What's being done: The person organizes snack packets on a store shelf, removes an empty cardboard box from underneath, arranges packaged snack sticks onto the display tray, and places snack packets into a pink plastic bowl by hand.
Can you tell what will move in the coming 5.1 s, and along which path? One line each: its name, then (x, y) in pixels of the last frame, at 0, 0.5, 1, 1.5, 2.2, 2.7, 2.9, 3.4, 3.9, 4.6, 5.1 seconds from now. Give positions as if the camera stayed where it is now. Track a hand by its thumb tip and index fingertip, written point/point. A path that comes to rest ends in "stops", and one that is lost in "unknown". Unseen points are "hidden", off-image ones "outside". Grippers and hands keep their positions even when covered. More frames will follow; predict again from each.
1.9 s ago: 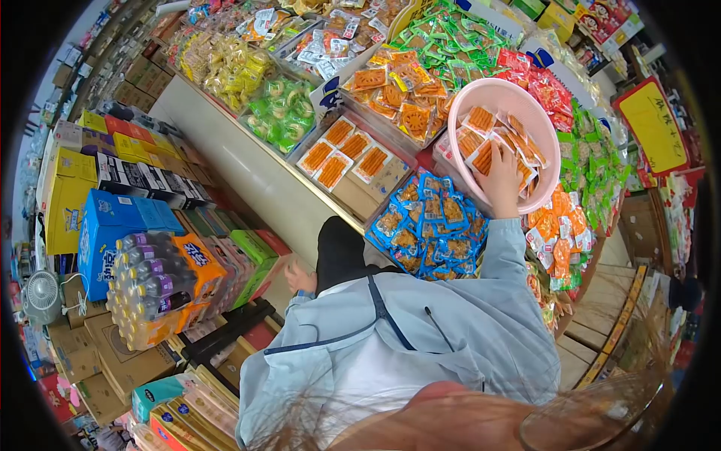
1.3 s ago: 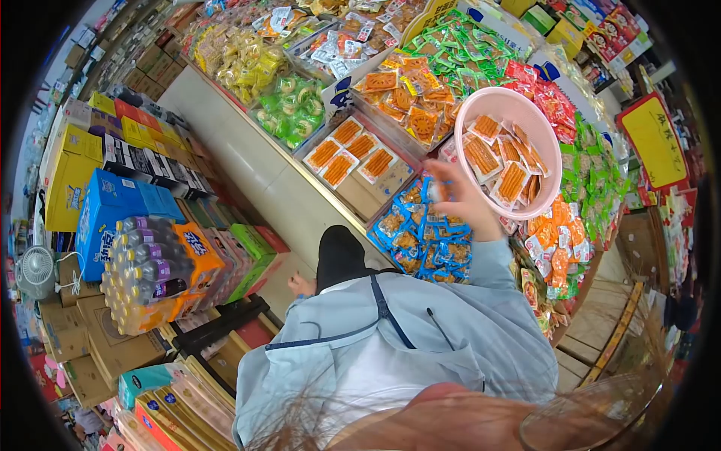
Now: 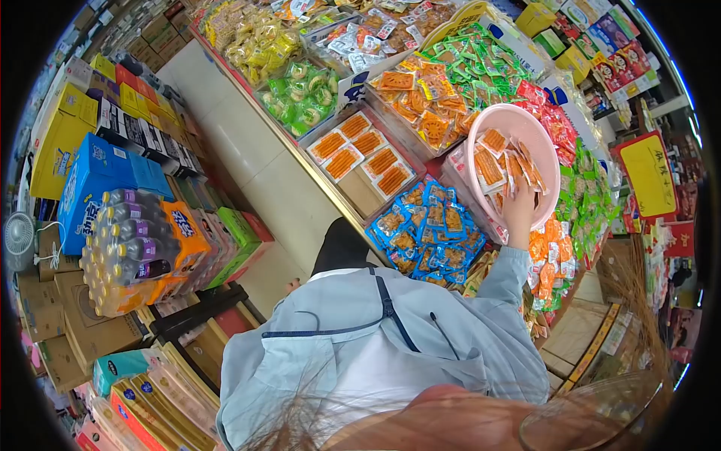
orange snack stick packet: (515, 180) (378, 194) (356, 181) (356, 181) (364, 178) stops
orange snack stick packet: hidden hidden hidden hidden hidden hidden (503, 189) (417, 184) (379, 193) stops
right hand: (509, 191)/(518, 172) (386, 183)/(391, 161) (448, 157)/(458, 139) (483, 182)/(498, 173) (497, 185)/(495, 179) (510, 180)/(498, 170) (522, 194)/(515, 189) (436, 186)/(437, 180) (431, 182)/(425, 176) (480, 180)/(492, 167) (484, 179)/(498, 170)

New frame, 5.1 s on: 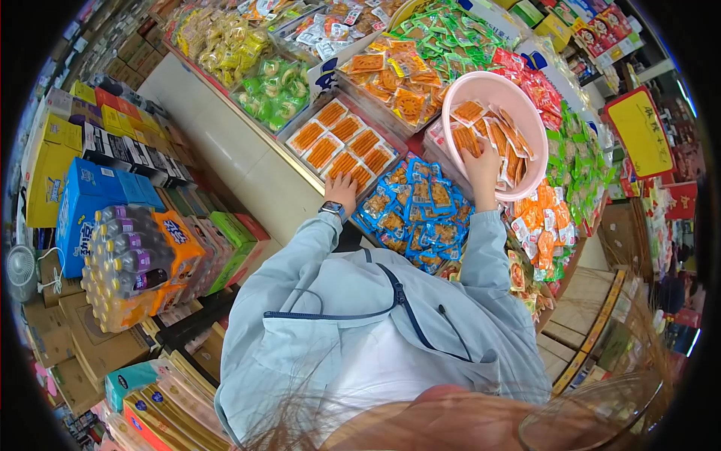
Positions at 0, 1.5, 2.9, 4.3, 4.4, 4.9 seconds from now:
orange snack stick packet: (466, 142) (377, 164) (380, 152) stops
orange snack stick packet: hidden hidden hidden (488, 150) (483, 152) (372, 173)
left hand: (350, 193)/(354, 179) (355, 187)/(353, 172) (379, 169)/(381, 159) (365, 198)/(359, 175) (370, 193)/(363, 168) (372, 193)/(370, 158)
right hand: (466, 149)/(479, 138) (376, 184)/(372, 185) (468, 159)/(475, 149) (501, 153)/(503, 158) (495, 158)/(498, 162) (421, 171)/(421, 159)

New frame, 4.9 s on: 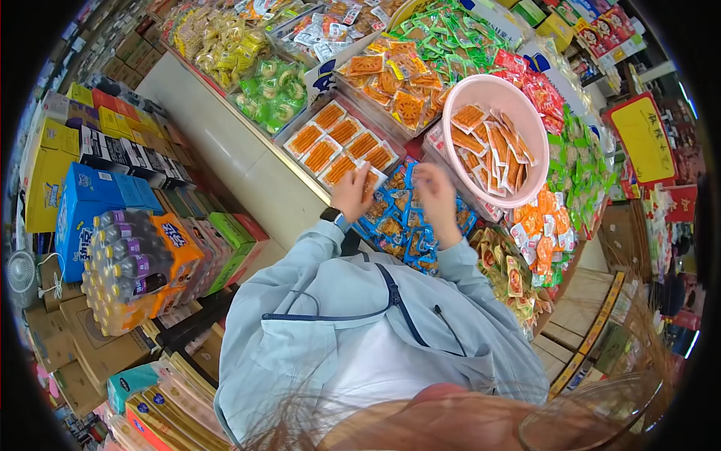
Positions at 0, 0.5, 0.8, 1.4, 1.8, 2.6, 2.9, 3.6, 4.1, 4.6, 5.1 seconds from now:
orange snack stick packet: (370, 179) (353, 180) (354, 184) (354, 184) (354, 184) (354, 184) (354, 184) hidden hidden hidden hidden
orange snack stick packet: hidden hidden (473, 162) (423, 171) (336, 165) stops
orange snack stick packet: hidden hidden hidden hidden hidden (468, 122) (440, 138) (353, 186) stops
left hand: (370, 199)/(368, 163) (359, 198)/(358, 183) (360, 199)/(359, 183) (425, 204)/(421, 151) (347, 185)/(343, 159) stops
right hand: (419, 179)/(419, 167) (466, 158)/(478, 152) (485, 148)/(479, 148) (442, 167)/(439, 178) (447, 172)/(440, 168) (471, 125)/(464, 122) (465, 140)/(451, 127) (350, 167)/(342, 169) (370, 163)/(358, 146) (363, 159)/(356, 140) (475, 130)/(485, 122)

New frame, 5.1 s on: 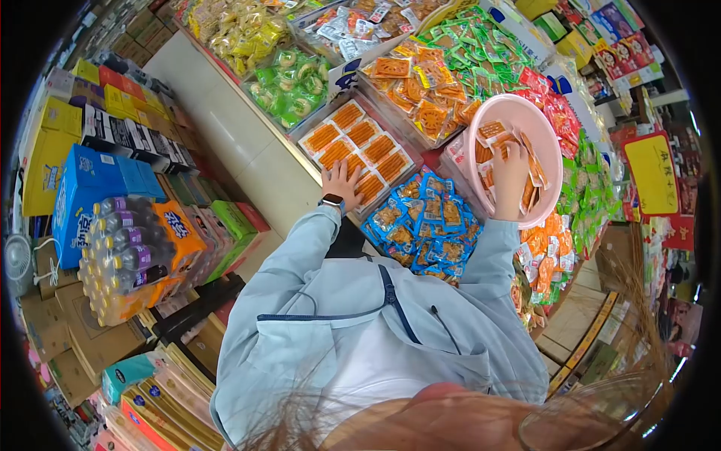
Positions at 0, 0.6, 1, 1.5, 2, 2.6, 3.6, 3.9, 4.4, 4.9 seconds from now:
orange snack stick packet: (504, 148) (505, 156) (376, 207) (335, 149) stops
orange snack stick packet: hidden hidden hidden hidden hidden hidden hidden hidden (396, 220) (378, 222)
orange snack stick packet: hidden hidden hidden hidden hidden hidden (527, 201) (486, 196) (408, 219) (409, 226)
left hand: (362, 195)/(358, 165) (362, 195)/(357, 166) (378, 198)/(383, 190) (346, 175)/(339, 149) (333, 170)/(334, 154) (329, 170)/(332, 158) (387, 212)/(380, 177) (422, 196)/(427, 185) (403, 205)/(412, 202) (384, 220)/(393, 210)
right hand: (498, 151)/(508, 144) (510, 171)/(518, 151) (395, 211)/(387, 203) (409, 215)/(405, 204) (505, 191)/(526, 181) (506, 192)/(520, 186) (523, 191)/(529, 207) (457, 200)/(469, 205) (400, 227)/(419, 195) (407, 226)/(423, 203)

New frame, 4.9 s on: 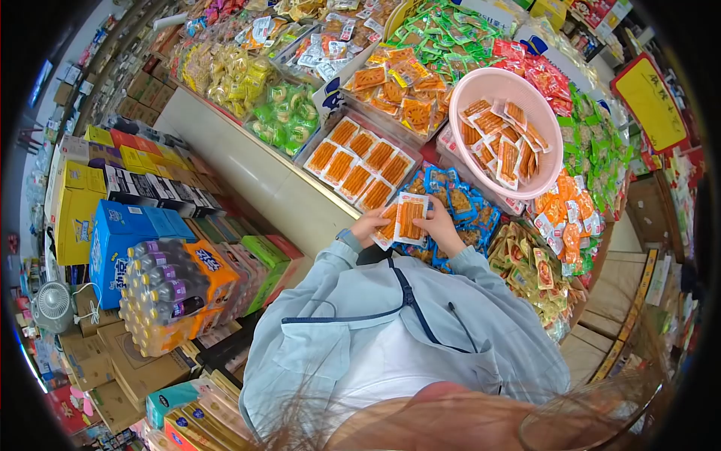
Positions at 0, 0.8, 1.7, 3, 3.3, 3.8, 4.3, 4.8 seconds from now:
orange snack stick packet: (386, 223) (361, 144) stops
orange snack stick packet: (411, 219) (422, 225) (415, 227) (324, 156) stops
orange snack stick packet: hidden hidden hidden hidden (508, 156) (493, 166) (361, 184) (332, 156)
left hand: (390, 219)/(399, 209) (374, 169)/(371, 152) (378, 167)/(378, 153) (343, 177)/(328, 152) (345, 174)/(329, 152) (387, 190)/(376, 161) (360, 191)/(362, 186) (331, 151)/(334, 154)
right hand: (413, 221)/(426, 196) (427, 227)/(434, 204) (419, 230)/(428, 206) (496, 169)/(513, 151) (495, 172)/(512, 147) (494, 171)/(495, 158) (421, 238)/(422, 221) (422, 242)/(419, 232)

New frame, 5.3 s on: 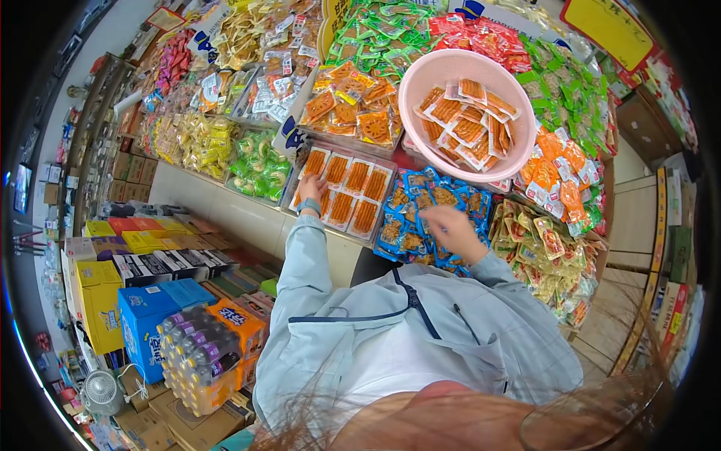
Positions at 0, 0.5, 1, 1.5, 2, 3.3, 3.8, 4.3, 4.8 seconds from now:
orange snack stick packet: hidden (497, 135) (483, 151) (358, 227) (364, 215) stops
orange snack stick packet: hidden hidden hidden hidden (483, 142) (474, 135) (368, 191) stops
left hand: (314, 174)/(314, 172) (343, 225)/(334, 209) (368, 237)/(354, 221) (353, 224)/(356, 217) (361, 223)/(354, 207) (362, 226)/(350, 209) (364, 227)/(351, 210) (365, 229)/(362, 203) (365, 229)/(365, 204)
right hand: (433, 223)/(425, 215) (496, 143)/(501, 126) (489, 147)/(489, 145) (387, 248)/(390, 243) (471, 160)/(478, 148) (499, 143)/(494, 132) (365, 192)/(364, 184) (371, 181)/(368, 176) (450, 148)/(455, 126)

